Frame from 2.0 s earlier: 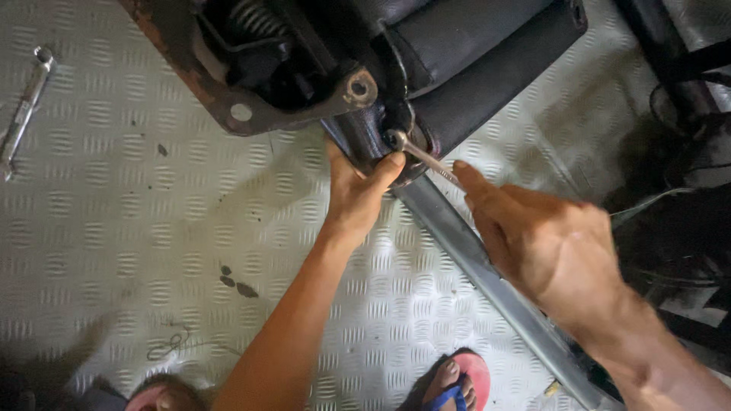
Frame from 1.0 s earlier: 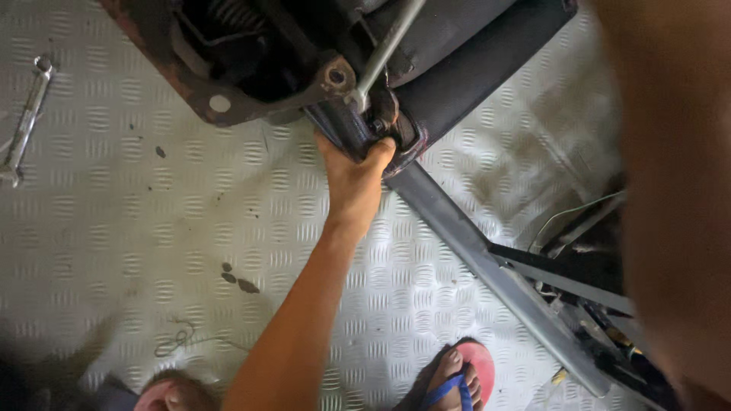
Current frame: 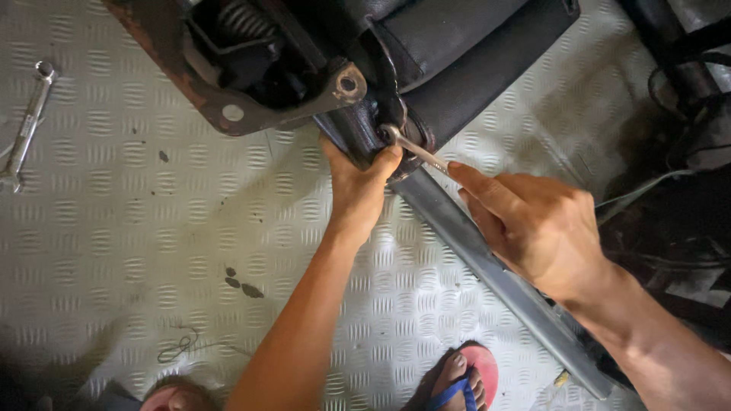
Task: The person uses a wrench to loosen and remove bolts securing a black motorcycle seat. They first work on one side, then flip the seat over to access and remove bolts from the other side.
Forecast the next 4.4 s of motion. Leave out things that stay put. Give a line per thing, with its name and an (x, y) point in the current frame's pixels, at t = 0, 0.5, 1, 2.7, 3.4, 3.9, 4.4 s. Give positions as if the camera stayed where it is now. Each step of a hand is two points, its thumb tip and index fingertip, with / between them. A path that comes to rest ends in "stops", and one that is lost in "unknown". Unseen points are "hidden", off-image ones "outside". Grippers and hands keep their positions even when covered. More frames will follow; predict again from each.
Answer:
silver combination wrench: (439, 164) (419, 100) (461, 98) (431, 50) (446, 167) (449, 120) (452, 57)
right hand: (468, 193)/(456, 165) (397, 58)/(415, 38) (482, 107)/(491, 77) (463, 68)/(466, 45) (482, 203)/(463, 163) (429, 108)/(449, 119) (479, 77)/(489, 60)

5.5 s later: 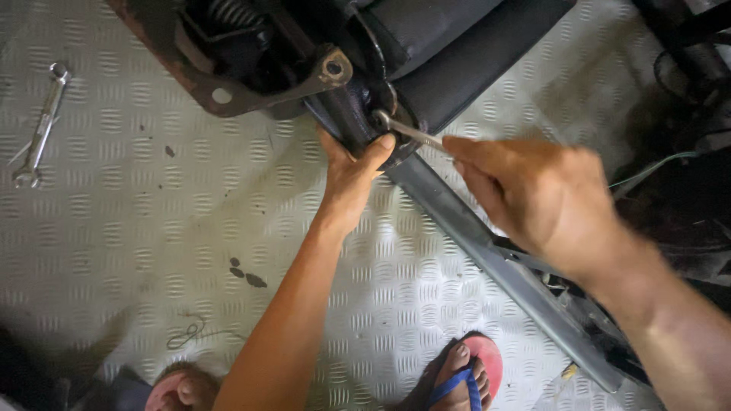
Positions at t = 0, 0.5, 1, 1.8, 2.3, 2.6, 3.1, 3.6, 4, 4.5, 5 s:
silver combination wrench: (436, 143) (430, 116) (422, 80) (430, 146) (406, 71) (406, 64) (406, 50) (452, 138) (448, 139) (420, 79) (435, 103)

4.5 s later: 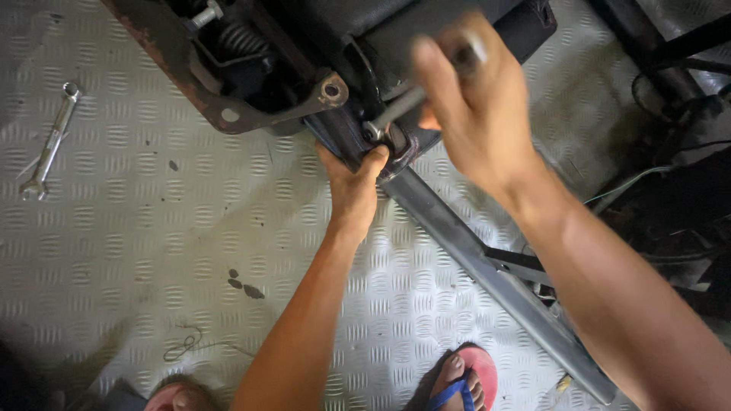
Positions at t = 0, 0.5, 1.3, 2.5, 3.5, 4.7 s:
silver combination wrench: (411, 99) (425, 120) (445, 150) hidden (447, 147) (428, 35)

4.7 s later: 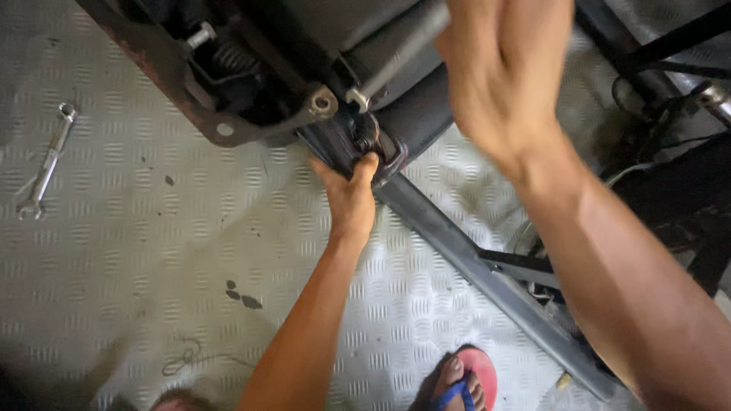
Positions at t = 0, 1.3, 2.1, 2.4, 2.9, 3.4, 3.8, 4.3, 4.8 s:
silver combination wrench: (411, 48) hidden (436, 149) (432, 151) (430, 120) (428, 79) (438, 138) (425, 108) (408, 71)

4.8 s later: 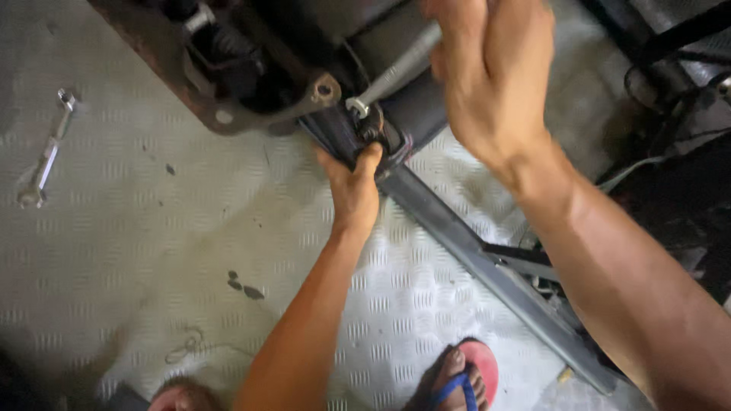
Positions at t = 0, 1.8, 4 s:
silver combination wrench: (413, 57) (401, 42) hidden
right hand: (464, 5)/(448, 30) outside unknown

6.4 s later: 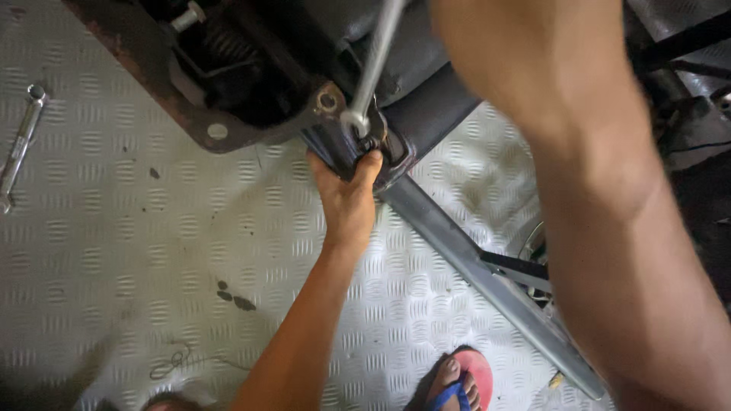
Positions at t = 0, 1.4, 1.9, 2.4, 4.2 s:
silver combination wrench: hidden hidden hidden (423, 54) (450, 60)

